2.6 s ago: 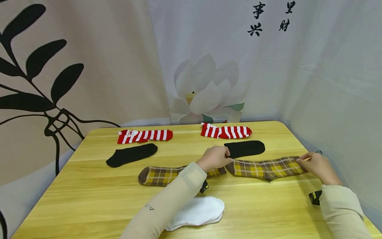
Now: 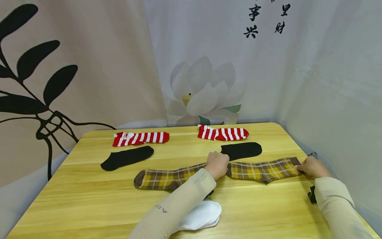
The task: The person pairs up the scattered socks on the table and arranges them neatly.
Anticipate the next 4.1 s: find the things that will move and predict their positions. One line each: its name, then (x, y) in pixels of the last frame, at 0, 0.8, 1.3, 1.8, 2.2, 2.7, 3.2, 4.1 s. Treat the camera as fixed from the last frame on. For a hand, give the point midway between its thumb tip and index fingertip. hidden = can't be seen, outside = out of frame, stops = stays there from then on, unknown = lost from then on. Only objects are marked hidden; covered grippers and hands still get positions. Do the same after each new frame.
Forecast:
yellow and brown plaid sock: (264, 171) (264, 171) (265, 171) (262, 167) (258, 165) (252, 164) (240, 163) (213, 164)
left hand: (223, 169) (222, 169) (223, 167) (221, 162) (218, 160) (210, 158) (196, 159) (170, 161)
right hand: (296, 168) (296, 168) (297, 162) (298, 159) (294, 157) (288, 156) (276, 154) (251, 155)

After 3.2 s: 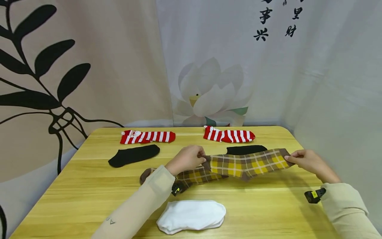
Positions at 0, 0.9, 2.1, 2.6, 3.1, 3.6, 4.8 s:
yellow and brown plaid sock: (245, 165) (219, 166) (193, 170) (187, 173) (185, 176) stops
left hand: (202, 160) (176, 161) (150, 165) (142, 168) (140, 172) (141, 174) (141, 176)
right hand: (283, 158) (257, 158) (233, 162) (224, 164) (221, 168) (221, 170) (221, 171)

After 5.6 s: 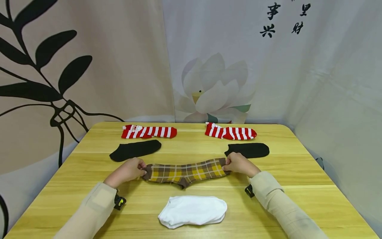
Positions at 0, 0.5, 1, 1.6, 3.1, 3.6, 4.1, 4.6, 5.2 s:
left hand: (142, 171) (143, 171) (143, 171) (138, 170) (104, 153) (108, 153) (109, 157) stops
right hand: (222, 169) (222, 169) (223, 168) (218, 165) (167, 143) (160, 143) (149, 146) (152, 146) (153, 147)

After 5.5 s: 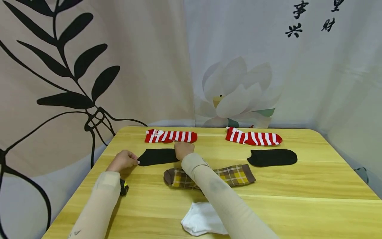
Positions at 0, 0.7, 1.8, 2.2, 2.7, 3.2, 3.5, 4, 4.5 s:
black ankle sock: (159, 156) (160, 157) (158, 153) (165, 150) (180, 147) (195, 146) (202, 146) (211, 149) (214, 153)
left hand: (135, 162) (133, 163) (128, 158) (137, 154) (152, 149) (167, 147) (174, 147) (183, 149) (187, 154)
right hand: (174, 151) (176, 153) (178, 148) (186, 146) (200, 146) (212, 143) (218, 144) (226, 147) (228, 151)

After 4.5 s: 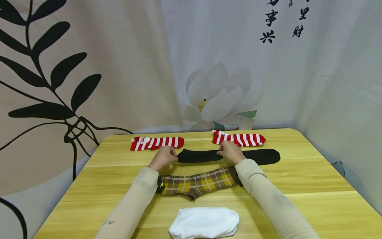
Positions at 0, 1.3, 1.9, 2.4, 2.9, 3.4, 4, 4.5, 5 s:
left hand: (173, 158) (175, 161) (174, 162) (177, 152) (192, 148) (206, 150) (223, 149) (231, 153) (233, 158)
right hand: (214, 153) (215, 156) (214, 152) (220, 150) (235, 149) (254, 150) (271, 149) (275, 150) (271, 151)

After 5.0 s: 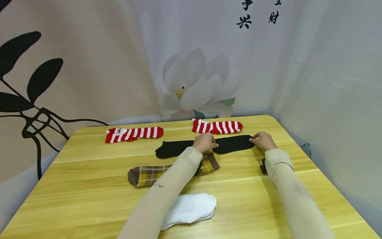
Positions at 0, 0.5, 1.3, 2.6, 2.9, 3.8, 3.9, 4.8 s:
black ankle sock: (234, 143) (233, 143) (233, 144) (233, 143) (234, 143) (235, 138) (234, 138) (208, 134)
left hand: (213, 147) (213, 147) (212, 147) (211, 146) (211, 145) (209, 141) (208, 140) (185, 139)
right hand: (248, 139) (249, 141) (249, 143) (249, 142) (251, 142) (253, 136) (252, 134) (229, 131)

